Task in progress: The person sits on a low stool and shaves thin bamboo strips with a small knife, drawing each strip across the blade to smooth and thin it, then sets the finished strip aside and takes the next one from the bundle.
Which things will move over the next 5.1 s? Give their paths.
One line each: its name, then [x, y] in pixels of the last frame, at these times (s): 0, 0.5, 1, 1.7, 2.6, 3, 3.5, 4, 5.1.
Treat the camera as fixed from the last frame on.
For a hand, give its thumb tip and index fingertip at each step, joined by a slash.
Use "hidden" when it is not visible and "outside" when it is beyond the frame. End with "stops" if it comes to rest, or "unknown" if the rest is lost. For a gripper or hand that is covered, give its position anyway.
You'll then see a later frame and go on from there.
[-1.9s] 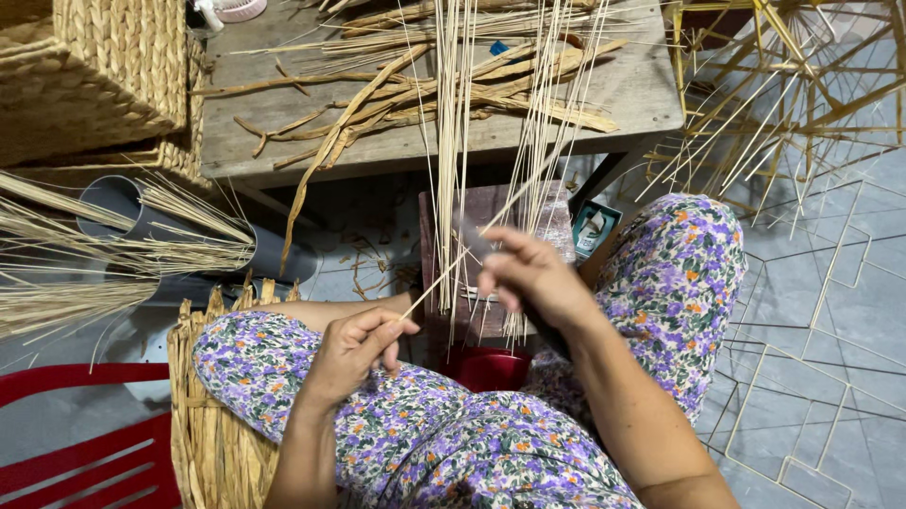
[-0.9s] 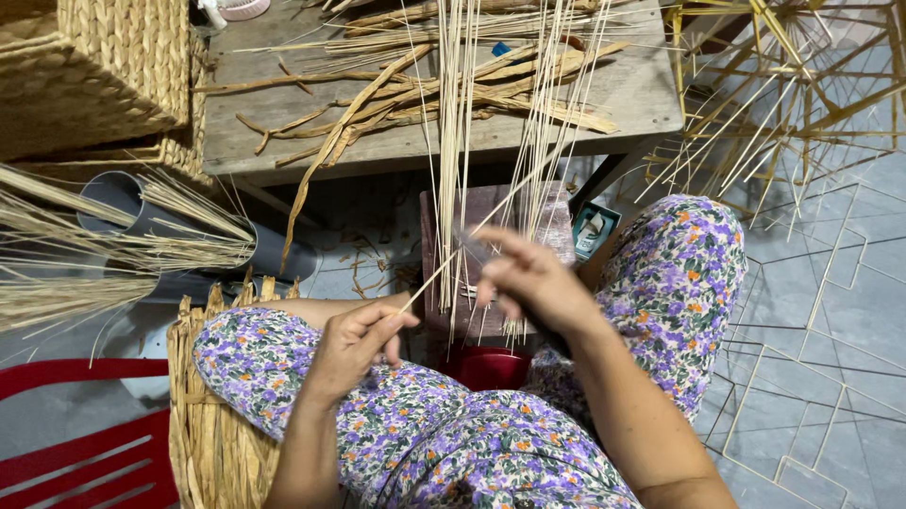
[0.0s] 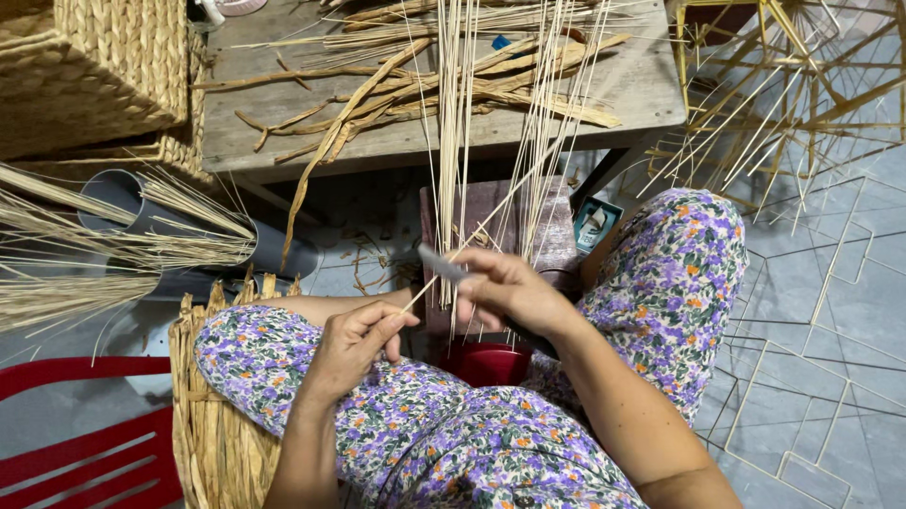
small black-handled knife: [488, 297] [492, 289] [553, 255] [538, 267] [500, 286] [580, 244] [525, 274] [579, 259] [626, 234]
thin bamboo strip: [481, 226] [477, 226] [544, 192] [508, 219] [494, 213] [531, 210] [501, 219] [487, 219] [400, 201]
left hand: [400, 319]/[414, 323] [428, 327]/[425, 297] [402, 312]/[411, 300] [398, 316]/[412, 317] [407, 315]/[423, 308] [369, 321]/[385, 319] [387, 318]/[403, 319] [373, 319]/[390, 320] [398, 248]/[409, 239]
right hand: [460, 282]/[439, 265] [468, 276]/[448, 256] [536, 221]/[523, 195] [516, 234]/[501, 213] [476, 265]/[459, 247] [569, 204]/[560, 180] [503, 250]/[487, 224] [562, 220]/[557, 177] [641, 184]/[632, 159]

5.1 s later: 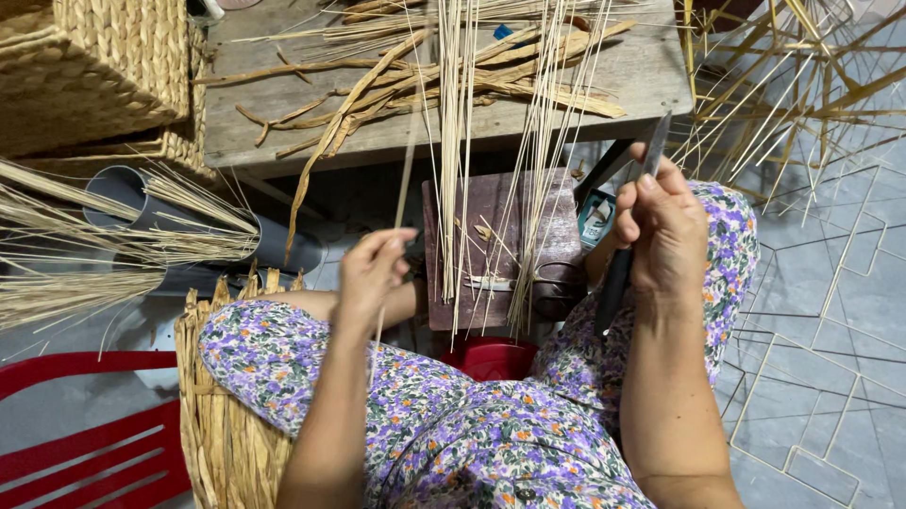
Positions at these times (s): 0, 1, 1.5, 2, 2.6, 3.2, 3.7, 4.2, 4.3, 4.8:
small black-handled knife: [631, 226] [613, 244] [609, 244] [582, 256] [549, 266] [618, 236] [545, 288] [582, 258] [620, 236] [546, 290]
thin bamboo strip: hidden hidden hidden [452, 177] [543, 196] [498, 247] [459, 230] [470, 266] [476, 272] [459, 249]
left hand: [401, 242]/[412, 233] [472, 172]/[456, 173] [465, 166]/[455, 175] [451, 179]/[454, 182] [511, 232]/[503, 228] [385, 313]/[386, 313] [410, 294]/[413, 290] [411, 313]/[409, 314] [398, 325]/[397, 325] [409, 307]/[416, 305]
right hand: [646, 175]/[638, 150] [622, 206]/[607, 185] [615, 202]/[602, 181] [572, 211]/[558, 188] [535, 248]/[526, 200] [618, 202]/[611, 169] [518, 264]/[501, 222] [571, 221]/[565, 188] [620, 199]/[622, 162] [518, 276]/[497, 229]

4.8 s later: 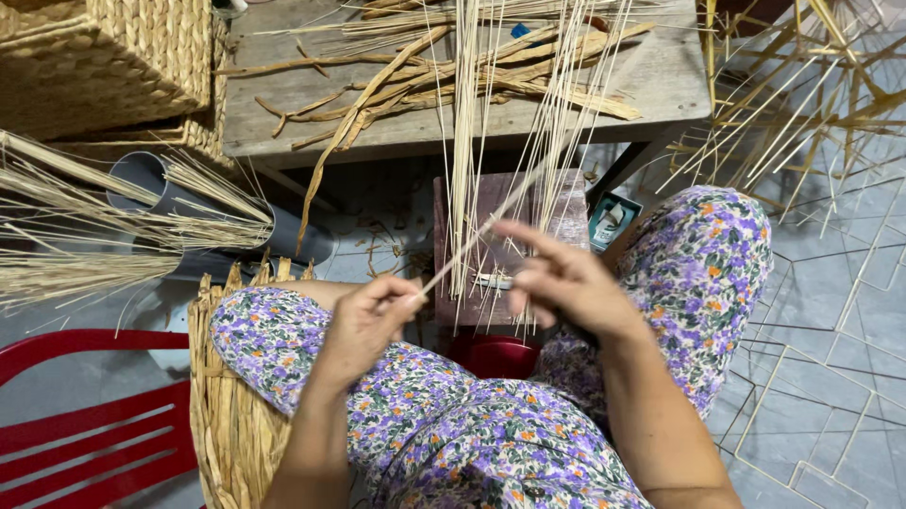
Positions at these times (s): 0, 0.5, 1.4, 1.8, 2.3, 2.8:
small black-handled knife: [552, 290] [509, 293] [589, 270] [504, 303] [549, 278] [611, 254]
thin bamboo strip: [467, 246] [492, 233] [456, 231] [490, 243] [497, 240] [445, 217]
left hand: [415, 301]/[422, 300] [441, 288]/[438, 282] [404, 292]/[411, 291] [440, 301]/[446, 313] [414, 302]/[423, 309] [366, 296]/[375, 299]
right hand: [524, 275]/[505, 227] [482, 278]/[469, 251] [572, 236]/[559, 194] [485, 295]/[462, 274] [531, 240]/[518, 224] [618, 204]/[612, 169]

